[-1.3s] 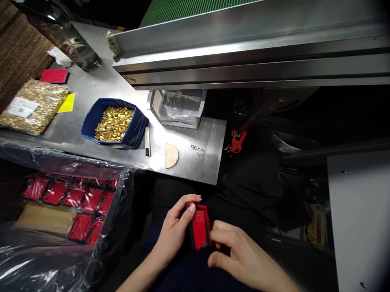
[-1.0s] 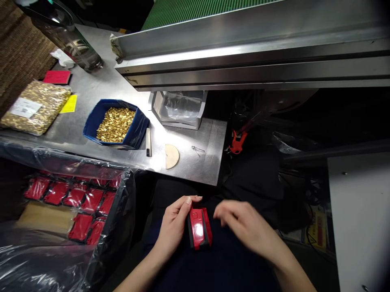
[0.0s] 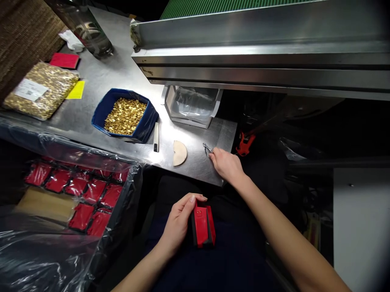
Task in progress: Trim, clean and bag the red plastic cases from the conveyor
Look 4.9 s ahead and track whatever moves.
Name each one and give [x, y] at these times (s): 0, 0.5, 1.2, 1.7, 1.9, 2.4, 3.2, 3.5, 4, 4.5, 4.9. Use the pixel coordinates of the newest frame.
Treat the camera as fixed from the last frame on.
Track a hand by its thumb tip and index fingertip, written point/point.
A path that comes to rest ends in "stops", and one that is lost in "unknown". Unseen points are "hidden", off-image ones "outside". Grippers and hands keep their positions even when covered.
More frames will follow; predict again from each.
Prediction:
red and black plastic case: [204, 225] [203, 226] [202, 221] [210, 214] [209, 218] [206, 219] [203, 207] [205, 213] [208, 206] [206, 220] [166, 219]
left hand: [196, 196]/[206, 202] [196, 196]/[205, 202] [195, 194]/[204, 196] [204, 208]/[213, 198] [205, 203]/[215, 201] [201, 197]/[213, 204] [194, 185]/[203, 182] [202, 199]/[210, 192] [217, 235]/[206, 184] [180, 203]/[197, 183] [155, 200]/[173, 190]
right hand: [212, 154]/[216, 156] [206, 152]/[209, 153] [211, 218]/[210, 222] [216, 219]/[215, 233] [211, 221]/[211, 234] [221, 205]/[218, 224] [207, 213]/[210, 225] [208, 207]/[206, 216] [218, 190]/[210, 196] unknown

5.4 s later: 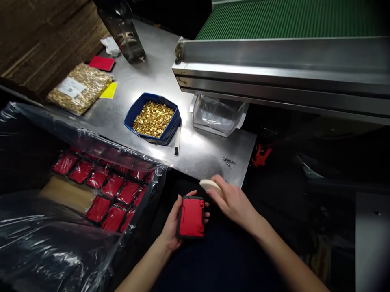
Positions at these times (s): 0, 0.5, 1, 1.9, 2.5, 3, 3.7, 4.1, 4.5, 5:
beige half-round pad: [211, 187] [208, 215] [206, 212] [206, 213] [205, 212] [205, 210] [208, 223] [200, 216] [206, 208] [194, 215]
left hand: [183, 195]/[196, 193] [193, 192]/[203, 193] [194, 192]/[203, 193] [197, 191]/[204, 194] [198, 191]/[205, 195] [199, 190]/[206, 195] [198, 190]/[206, 195] [198, 189]/[205, 196] [199, 190]/[205, 197] [197, 191]/[206, 202]
right hand: [208, 189]/[209, 188] [205, 220]/[210, 220] [205, 221]/[210, 221] [208, 216]/[211, 217] [208, 219]/[211, 221] [207, 216]/[212, 217] [207, 220]/[211, 220] [205, 218]/[210, 217] [205, 216]/[210, 215] [199, 218]/[205, 214]

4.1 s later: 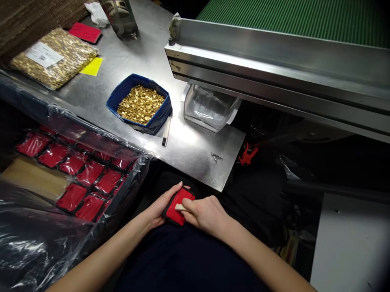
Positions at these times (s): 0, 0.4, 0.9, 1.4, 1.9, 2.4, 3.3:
red and black plastic case: [179, 208] [179, 207] [177, 207] [176, 208] [179, 209] [187, 212] [188, 213]
beige half-round pad: [182, 208] [189, 201] [175, 207] [196, 161] stops
orange air blow gun: [247, 155] [247, 155] [247, 155] [247, 155] [249, 165] [225, 221] [223, 221]
left hand: [183, 182]/[189, 189] [183, 182]/[189, 190] [182, 183]/[189, 195] [171, 188]/[183, 186] [173, 189]/[185, 186] [185, 204]/[187, 184] [193, 211]/[188, 185]
right hand: [186, 210]/[192, 210] [187, 209]/[192, 208] [181, 210]/[187, 207] [246, 153]/[242, 148] [254, 163]/[245, 158] [238, 225]/[239, 220] [235, 225]/[238, 221]

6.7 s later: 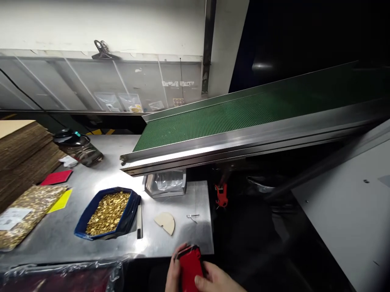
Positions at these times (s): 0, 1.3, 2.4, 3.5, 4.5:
red and black plastic case: [191, 268] [203, 235] [203, 235] [191, 236] [210, 291]
small clear plastic bag: hidden [171, 181] [213, 220] outside [201, 259]
left hand: [175, 257]/[185, 247] [175, 174]/[172, 177] [206, 223]/[203, 226] outside [192, 264]/outside

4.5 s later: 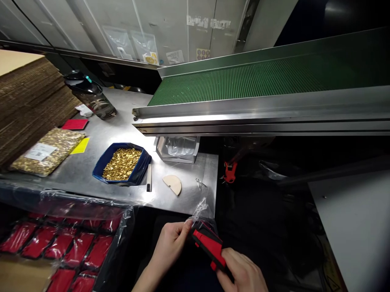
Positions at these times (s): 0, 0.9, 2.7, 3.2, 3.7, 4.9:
red and black plastic case: [208, 246] [212, 230] hidden hidden hidden hidden
small clear plastic bag: [202, 219] [210, 228] hidden hidden hidden hidden
left hand: [192, 221]/[185, 244] [217, 250]/[221, 256] unknown
right hand: [223, 269]/[217, 269] [222, 243]/[216, 243] unknown

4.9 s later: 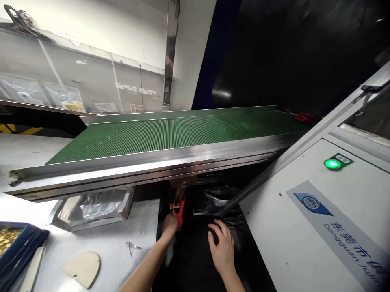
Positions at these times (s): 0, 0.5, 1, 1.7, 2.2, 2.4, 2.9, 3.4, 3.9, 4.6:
orange air blow gun: hidden [197, 251] [205, 256] [202, 257] [197, 242] [204, 237] [185, 281] [187, 269] [184, 267] [189, 268]
right hand: [212, 232]/[209, 227] [200, 243]/[195, 251] [211, 255]/[204, 267] [211, 247]/[205, 273] [230, 248]/[217, 244] [227, 248]/[222, 242] [182, 229]/[177, 229] [199, 237]/[205, 225] [188, 243]/[186, 236] [204, 232]/[195, 229]

